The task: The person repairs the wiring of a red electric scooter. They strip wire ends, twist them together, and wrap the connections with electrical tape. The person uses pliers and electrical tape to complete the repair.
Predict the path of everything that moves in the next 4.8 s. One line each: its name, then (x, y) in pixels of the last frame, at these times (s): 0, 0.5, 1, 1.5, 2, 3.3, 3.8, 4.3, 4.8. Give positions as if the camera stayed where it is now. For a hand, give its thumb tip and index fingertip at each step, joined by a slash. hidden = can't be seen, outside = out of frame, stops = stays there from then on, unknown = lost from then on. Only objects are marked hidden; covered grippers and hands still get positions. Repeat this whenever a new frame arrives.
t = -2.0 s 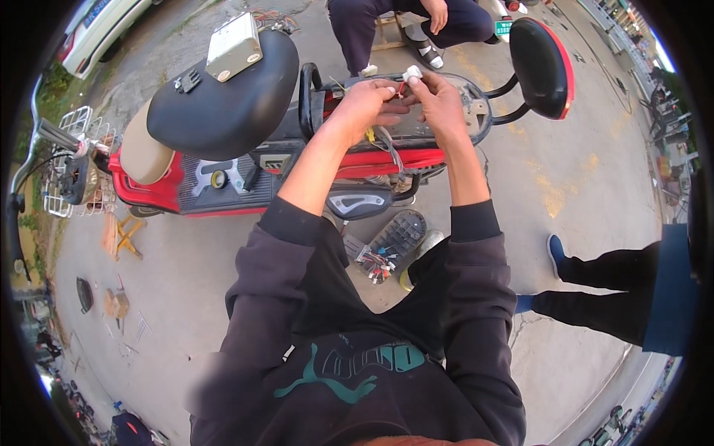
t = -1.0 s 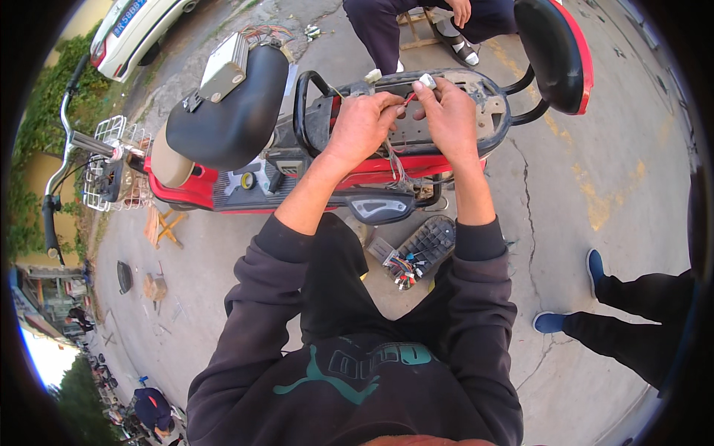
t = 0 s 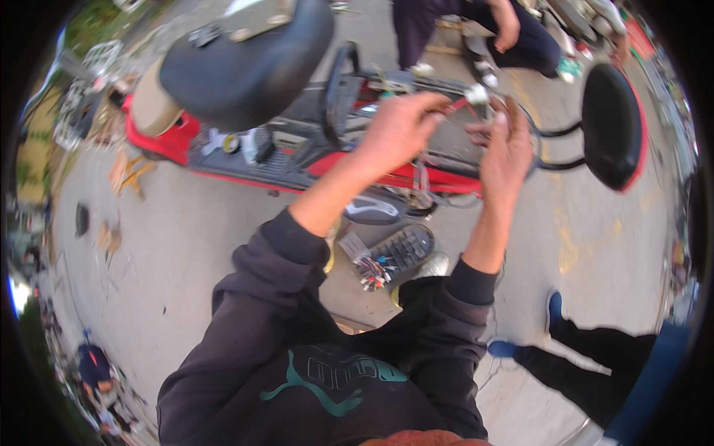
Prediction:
roll of black electrical tape with yellow core: (230, 144) (230, 144) (237, 140) (257, 198) (289, 242) hidden hidden (615, 292) (577, 284)
left hand: (441, 115)/(447, 99) (311, 184)/(312, 168) (239, 154)/(236, 145) (262, 221)/(260, 210) (298, 255)/(291, 247) unknown
right hand: (502, 113)/(503, 96) (543, 163)/(540, 153) (549, 175)/(543, 166) (301, 229)/(304, 199) (332, 258)/(339, 257) (515, 281)/(532, 291) (595, 290)/(603, 224) (522, 282)/(586, 245) (562, 283)/(592, 286)

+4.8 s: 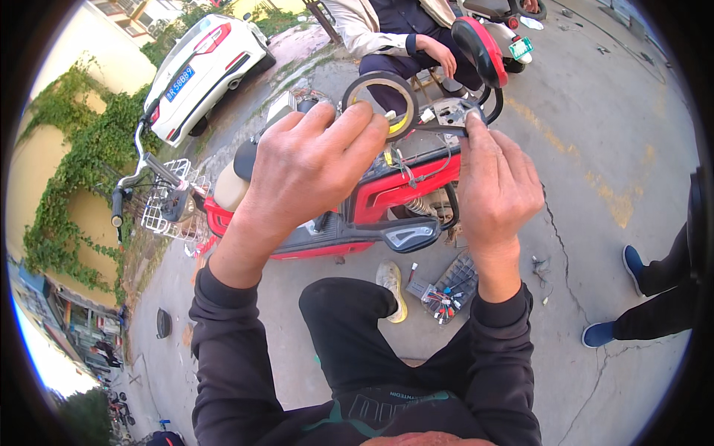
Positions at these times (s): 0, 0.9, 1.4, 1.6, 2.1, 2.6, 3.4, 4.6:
roll of black electrical tape with yellow core: (379, 106) (354, 101) (389, 108) (387, 158) (376, 306) (298, 224) (303, 220) (303, 220)
strip of black electrical tape: hidden hidden hidden hidden (477, 164) (462, 128) (441, 226) (411, 176)
left hand: (362, 145)/(370, 123) (347, 135)/(350, 124) (374, 141)/(376, 131) (366, 155)/(361, 150) (363, 296)/(361, 285) (306, 225)/(302, 224) (369, 204)/(374, 165) (402, 160)/(398, 167)
right hand: (467, 139)/(471, 117) (379, 151)/(396, 119) (406, 140)/(401, 136) (403, 151)/(405, 142) (478, 116)/(474, 118) (461, 132)/(461, 103) (441, 154)/(409, 125) (420, 181)/(414, 183)

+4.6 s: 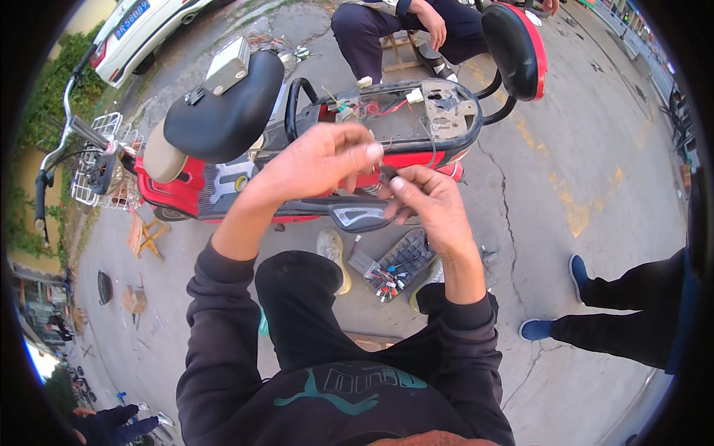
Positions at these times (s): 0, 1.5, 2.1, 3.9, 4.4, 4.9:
strip of black electrical tape: (386, 173) (420, 107) (398, 108) (405, 113) (404, 116) (397, 117)
left hand: (379, 154)/(371, 159) (389, 116)/(388, 106) (391, 115)/(389, 103) (393, 108)/(398, 107) stops
right hand: (395, 181)/(386, 179) (419, 112)/(416, 115) (400, 112)/(400, 115) (398, 118)/(398, 122) (404, 131)/(402, 134) (398, 126)/(399, 132)

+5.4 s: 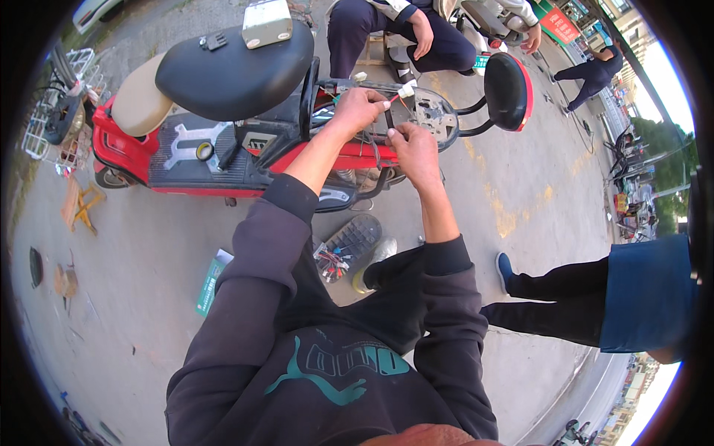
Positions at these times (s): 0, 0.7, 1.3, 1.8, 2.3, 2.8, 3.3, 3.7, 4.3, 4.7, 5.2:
left hand: (387, 106)/(384, 105) (387, 118)/(377, 109) (386, 116)/(386, 108) (379, 109)/(378, 111) (381, 111)/(379, 115) (383, 110)/(382, 113) (386, 114)/(386, 110) (387, 122)/(383, 113) (383, 116)/(384, 108) (379, 112)/(381, 106) (376, 113)/(380, 109)
right hand: (391, 133)/(392, 134) (392, 85)/(390, 93) (399, 116)/(392, 117) (389, 114)/(384, 105) (382, 121)/(385, 128) (388, 128)/(396, 130) (404, 128)/(407, 135) (386, 89)/(392, 99) (402, 118)/(398, 114) (386, 115)/(379, 105) (379, 115)/(379, 126)

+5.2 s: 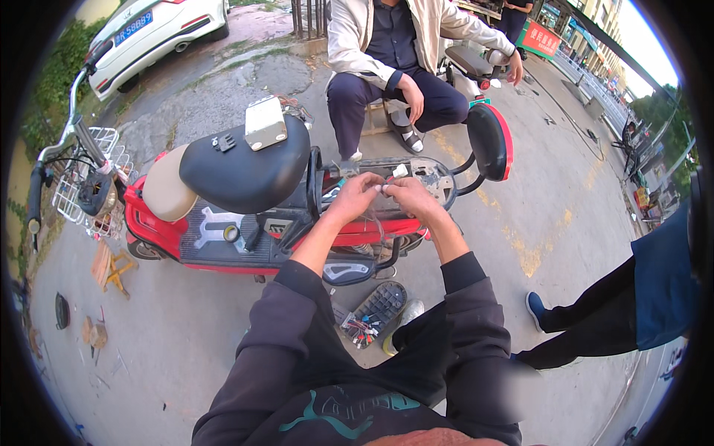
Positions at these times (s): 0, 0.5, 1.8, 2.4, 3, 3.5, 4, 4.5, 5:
strip of black electrical tape: (383, 187) hidden (383, 181) (400, 185) hidden hidden (393, 174) (393, 186) (391, 184)
right hand: (383, 190)/(385, 199) (377, 186)/(377, 192) (381, 188)/(391, 190) (399, 195)/(404, 198) (397, 183)/(398, 193) (389, 179)/(397, 194) (405, 154)/(399, 167) (389, 192)/(391, 187) (384, 192)/(388, 195)

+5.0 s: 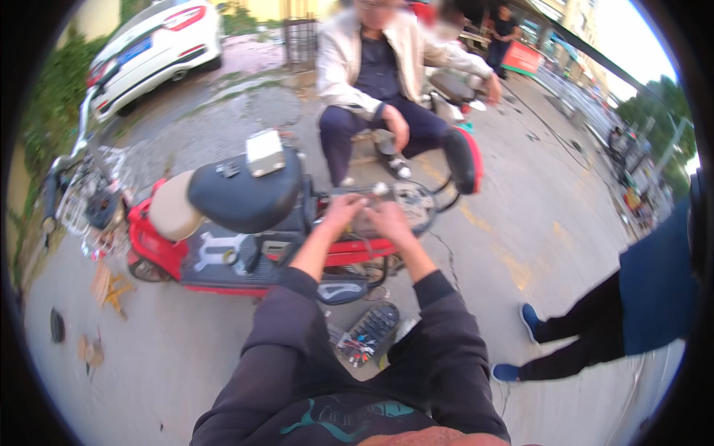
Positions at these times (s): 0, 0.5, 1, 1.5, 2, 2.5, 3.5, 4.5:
red and black wire with white plug: (375, 194) (365, 186) (379, 196) (369, 198) (376, 207) (374, 208) (369, 207) (374, 199)
right hand: (368, 213)/(372, 216) (360, 208)/(364, 212) (371, 208)/(375, 206) (369, 199)/(374, 203) (385, 210)/(379, 205) (386, 221)/(382, 219) (374, 201)/(376, 204) (375, 192)/(383, 191)

